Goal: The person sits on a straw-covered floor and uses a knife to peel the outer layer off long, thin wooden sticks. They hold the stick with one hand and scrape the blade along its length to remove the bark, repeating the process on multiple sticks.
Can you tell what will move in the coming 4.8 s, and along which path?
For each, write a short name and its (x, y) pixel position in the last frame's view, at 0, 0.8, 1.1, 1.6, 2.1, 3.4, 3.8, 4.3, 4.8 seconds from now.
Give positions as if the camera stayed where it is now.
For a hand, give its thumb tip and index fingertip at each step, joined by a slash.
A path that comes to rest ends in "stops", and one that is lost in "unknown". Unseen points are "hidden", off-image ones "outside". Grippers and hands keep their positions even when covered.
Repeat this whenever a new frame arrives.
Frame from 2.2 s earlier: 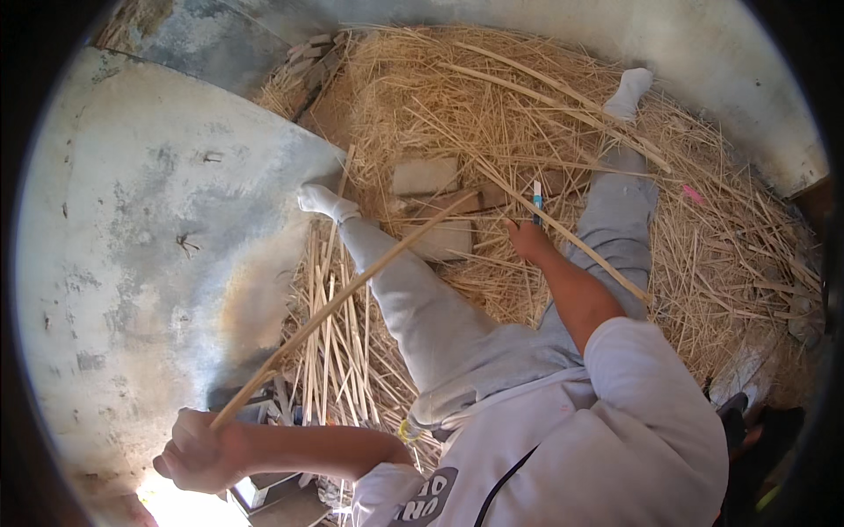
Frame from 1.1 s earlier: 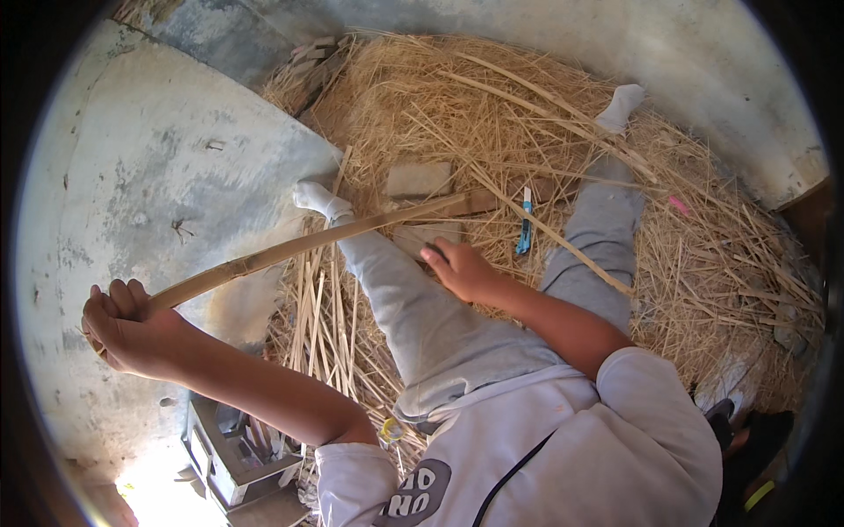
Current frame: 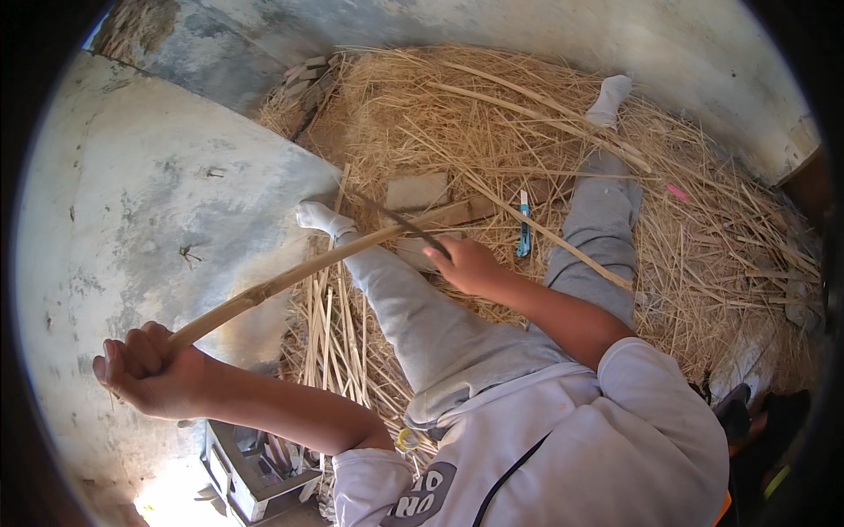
long split bamboo stick: (314, 265) (310, 253) (309, 252) (309, 253) (303, 257) (309, 243) (305, 259) (292, 253) (275, 256)
large dark-bladed knife: (409, 227) (459, 206) (433, 206) (441, 215) (465, 218) (487, 159) (511, 163) (426, 231) (418, 238)
left hand: (108, 340)/(133, 385) (95, 324)/(121, 373) (95, 328)/(125, 385) (91, 318)/(122, 376) (101, 340)/(122, 379) (113, 298)/(122, 343) (119, 316)/(132, 361) (115, 292)/(131, 341) (116, 284)/(128, 332)
right hand: (433, 246)/(446, 255) (463, 224)/(476, 245) (450, 241)/(463, 265) (453, 238)/(468, 255) (467, 227)/(477, 241) (466, 224)/(470, 233) (476, 218)/(473, 225) (442, 265)/(453, 266) (436, 255)/(457, 270)

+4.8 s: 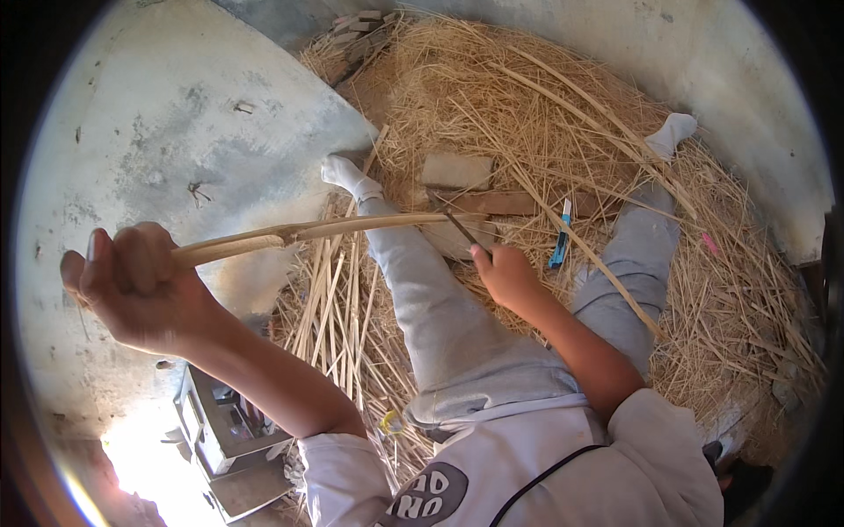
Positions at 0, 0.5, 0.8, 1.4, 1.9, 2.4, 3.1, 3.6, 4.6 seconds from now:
long split bamboo stick: (316, 229) (334, 237) (328, 240) (337, 240) (336, 247) (348, 274) (349, 273) stops
large dark-bladed knife: (460, 227) (424, 231) (475, 226) (469, 223) (483, 228) (493, 233) (470, 215) (509, 217) (503, 222)
left hand: (100, 241)/(111, 304) (92, 270)/(107, 331) (100, 270)/(114, 329) (104, 276)/(115, 336) (106, 291)/(119, 339) (96, 368)/(122, 412) (120, 383)/(134, 402) (108, 391)/(127, 420) (111, 395)/(122, 413)
right hand: (476, 250)/(492, 270) (446, 260)/(456, 269) (474, 245)/(483, 266) (480, 247)/(483, 273) (495, 247)/(496, 276) (491, 242)/(506, 270) (481, 239)/(492, 259) (519, 233)/(531, 252) (509, 241)/(519, 256)

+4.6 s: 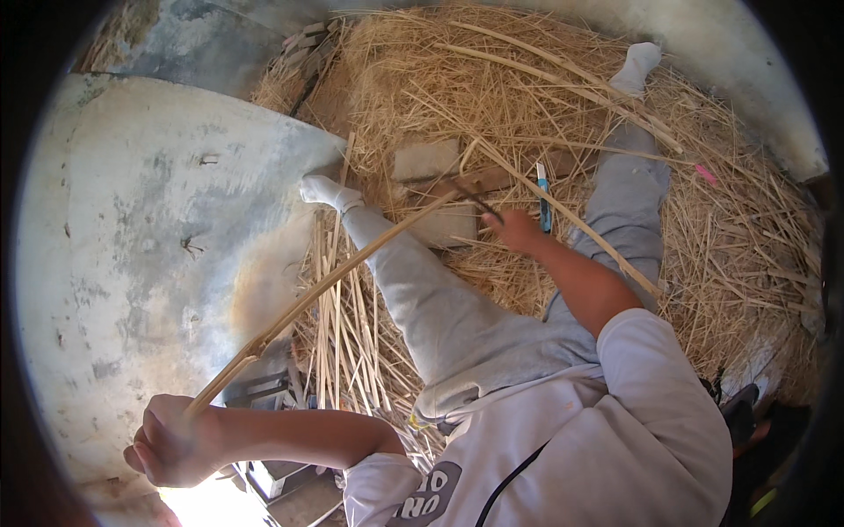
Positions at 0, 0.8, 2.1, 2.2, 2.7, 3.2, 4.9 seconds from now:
long split bamboo stick: (316, 290) (314, 290) (315, 312) (314, 306) (346, 337) (370, 364) hidden
large dark-bladed knife: (476, 200) (451, 215) (507, 194) (497, 189) (507, 194) (530, 92) (425, 164)
left hand: (145, 442)/(157, 455) (138, 425)/(161, 448) (148, 483)/(182, 474) (142, 471)/(181, 472) (190, 510)/outside outside unknown
right hand: (485, 218)/(501, 230) (461, 233)/(478, 238) (529, 224)/(540, 255) (526, 223)/(538, 254) (528, 224)/(543, 248) (533, 173)/(518, 203) (470, 199)/(497, 226)

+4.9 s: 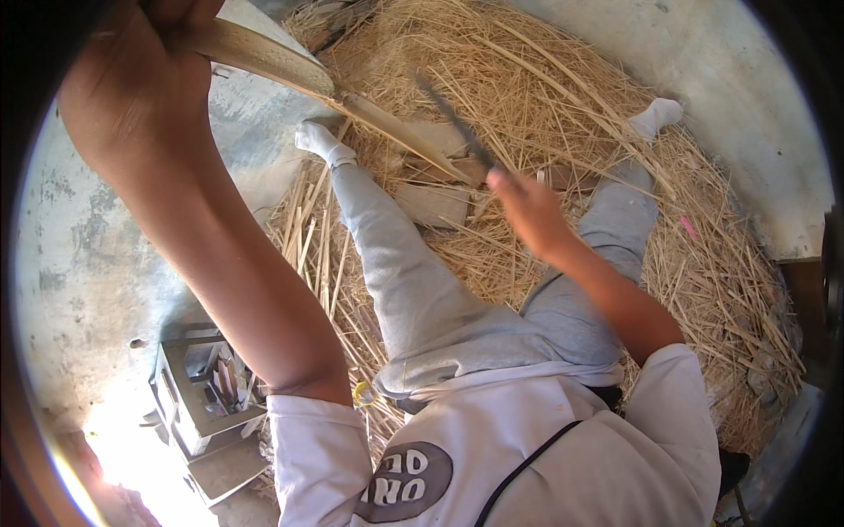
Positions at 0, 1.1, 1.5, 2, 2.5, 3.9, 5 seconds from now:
long split bamboo stick: hidden (319, 102) (339, 87) (334, 74) (314, 87) (355, 112) (326, 101)
large dark-bladed knife: (464, 132) (628, 61) (531, 46) (516, 11) (482, 102) (450, 169) (448, 177)
right hand: (499, 176)/(511, 210) (585, 132)/(567, 167) (544, 118)/(535, 150) (541, 94)/(538, 130) (515, 171)/(529, 202) (474, 204)/(481, 226) (464, 210)/(472, 228)

